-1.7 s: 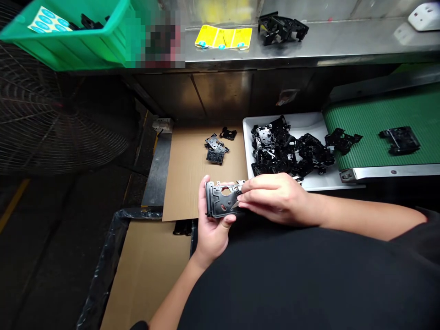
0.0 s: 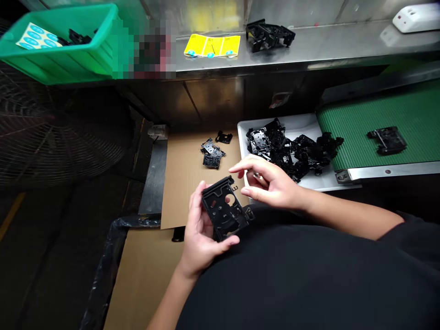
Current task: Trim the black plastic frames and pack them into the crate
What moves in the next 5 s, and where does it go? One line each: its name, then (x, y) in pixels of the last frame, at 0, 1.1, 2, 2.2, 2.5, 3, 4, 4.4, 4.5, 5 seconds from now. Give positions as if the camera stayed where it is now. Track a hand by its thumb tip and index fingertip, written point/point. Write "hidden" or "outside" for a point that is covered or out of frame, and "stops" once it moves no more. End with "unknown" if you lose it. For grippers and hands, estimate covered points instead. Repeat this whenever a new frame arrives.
black plastic frame: (225, 209) (218, 201) (194, 216) (187, 220) (173, 230) (165, 233) stops
black plastic frame: (212, 160) (212, 160) (212, 160) (212, 160) (212, 160) (212, 160) (208, 162) (179, 200) (174, 207) (210, 204)
small metal trimming knife: (249, 173) (259, 200) (245, 210) (239, 214) (226, 221) (191, 252) hidden hidden hidden (223, 207)
left hand: (238, 238)/(202, 185) (230, 226)/(195, 181) (219, 247)/(156, 218) (217, 257)/(134, 218) (204, 265)/(113, 220) (162, 241)/(161, 211) (166, 231)/(161, 231) (179, 219)/(178, 203) (176, 215)/(175, 193) (220, 219)/(195, 184)
right hand: (242, 198)/(231, 180) (242, 218)/(234, 206) (227, 227)/(215, 216) (221, 232)/(209, 222) (208, 240)/(194, 230) (182, 254)/(166, 249) (213, 170)/(214, 158) (186, 210)/(181, 190) (182, 222)/(178, 196) (230, 210)/(232, 207)

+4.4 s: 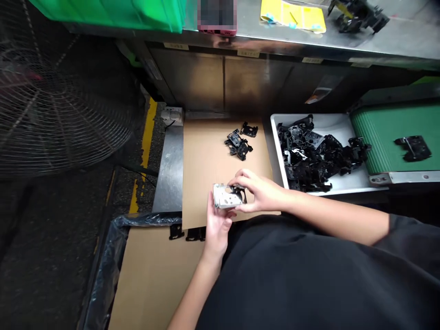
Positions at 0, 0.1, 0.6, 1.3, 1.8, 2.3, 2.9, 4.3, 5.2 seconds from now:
black plastic frame: (228, 196) (238, 205) (317, 204) (397, 213) outside outside (386, 223) (352, 221) (334, 215)
small metal trimming knife: hidden hidden (332, 207) (392, 217) outside outside (414, 210) (377, 207) (342, 195)
left hand: (226, 218)/(213, 200) (239, 214)/(219, 188) (326, 221)/(276, 179) (402, 231)/(346, 188) outside/(356, 186) (420, 249)/(392, 187) (370, 258)/(327, 191) (324, 240)/(345, 215) (317, 231)/(341, 211)
right hand: (238, 208)/(228, 185) (247, 222)/(235, 192) (345, 211)/(337, 207) (410, 221)/(393, 219) (438, 225)/(424, 200) (439, 219)/(432, 194) (397, 241)/(382, 215) (352, 234)/(344, 180) (331, 226)/(315, 174)

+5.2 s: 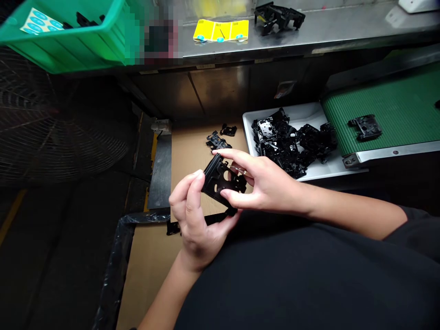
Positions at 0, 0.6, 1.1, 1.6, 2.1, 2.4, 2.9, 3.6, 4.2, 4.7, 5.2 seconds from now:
black plastic frame: (223, 185) (225, 196) (226, 201) (214, 208) (186, 208) (171, 218) (155, 233) (164, 231) stops
small metal trimming knife: (237, 171) (271, 172) (279, 179) (273, 183) (237, 194) (192, 233) (197, 219) (209, 196) (215, 191) stops
left hand: (239, 206)/(201, 177) (247, 223)/(199, 175) (250, 234)/(192, 179) (245, 243)/(180, 184) (199, 235)/(160, 191) (179, 220)/(177, 210) (160, 229)/(155, 230) (176, 227)/(167, 228) (179, 233)/(173, 234) (189, 231)/(186, 233) unknown
right hand: (225, 195)/(212, 156) (248, 190)/(245, 182) (258, 197)/(251, 195) (251, 207)/(245, 202) (219, 220)/(211, 208) (195, 236)/(176, 236) (190, 227)/(191, 225) (201, 200)/(203, 199) (207, 195)/(209, 194) stops

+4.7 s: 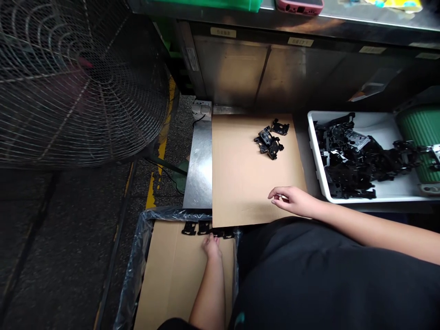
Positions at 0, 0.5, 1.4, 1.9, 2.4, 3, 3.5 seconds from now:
small metal trimming knife: (282, 198) (280, 198) (284, 195) (284, 185) (280, 159) (284, 164) (287, 167)
right hand: (272, 201)/(269, 200) (271, 201)/(269, 201) (274, 199)/(271, 198) (277, 187)/(275, 187) (275, 161)/(275, 157) (276, 166)/(278, 165) (281, 171)/(280, 169)

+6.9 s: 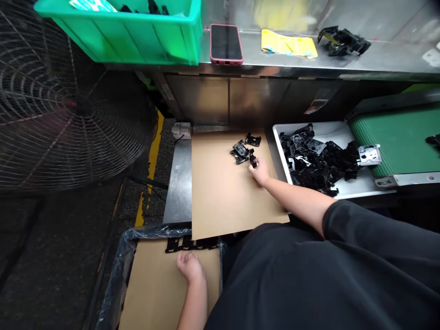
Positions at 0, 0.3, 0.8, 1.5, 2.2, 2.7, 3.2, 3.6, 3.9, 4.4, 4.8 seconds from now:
black plastic frame: (253, 160) (259, 178) (321, 214) (325, 219) (337, 211) (346, 218) (343, 221) (366, 227) (365, 211) (407, 234) (390, 223)
small metal trimming knife: hidden (277, 176) (324, 189) (339, 189) (373, 191) (359, 227) (351, 225) (386, 208) (382, 202) (402, 195) (417, 215)
left hand: (188, 243)/(185, 242) (233, 217)/(225, 208) (309, 210)/(293, 196) (319, 209)/(295, 192) (347, 229)/(286, 188) (354, 236)/(297, 189) (353, 236)/(297, 189) (357, 245)/(296, 187) (372, 251)/(313, 185) (363, 266)/(356, 201) (373, 248)/(318, 185)
right hand: (250, 166)/(252, 165) (269, 180)/(268, 186) (319, 202)/(302, 186) (335, 202)/(316, 184) (390, 195)/(361, 199) (374, 229)/(363, 228) (367, 232)/(357, 230) (378, 226)/(363, 208) (368, 233)/(353, 209) (394, 227)/(377, 192) (395, 244)/(386, 223)

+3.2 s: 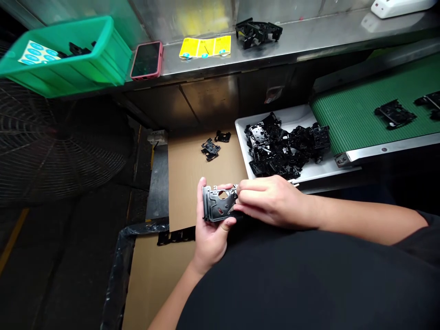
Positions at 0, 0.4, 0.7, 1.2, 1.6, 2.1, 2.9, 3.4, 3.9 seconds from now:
black plastic frame: (220, 204) (222, 206) (228, 193) (230, 209) (221, 201) (226, 188) (218, 209) (215, 210) (214, 214)
small metal trimming knife: (233, 206) (253, 189) (265, 184) (253, 176) (269, 192) (264, 180) (270, 199) stops
left hand: (233, 215)/(202, 181) (224, 222)/(202, 179) (227, 226)/(206, 176) (242, 240)/(192, 186) (233, 223)/(182, 177) (219, 197)/(209, 174) (240, 247)/(200, 208) (238, 244)/(203, 225) (241, 251)/(181, 221)
right hand: (238, 211)/(245, 211) (242, 205)/(233, 191) (242, 212)/(244, 193) (244, 204)/(227, 176) (246, 218)/(239, 201) (240, 198)/(244, 190) (250, 224)/(239, 209) stops

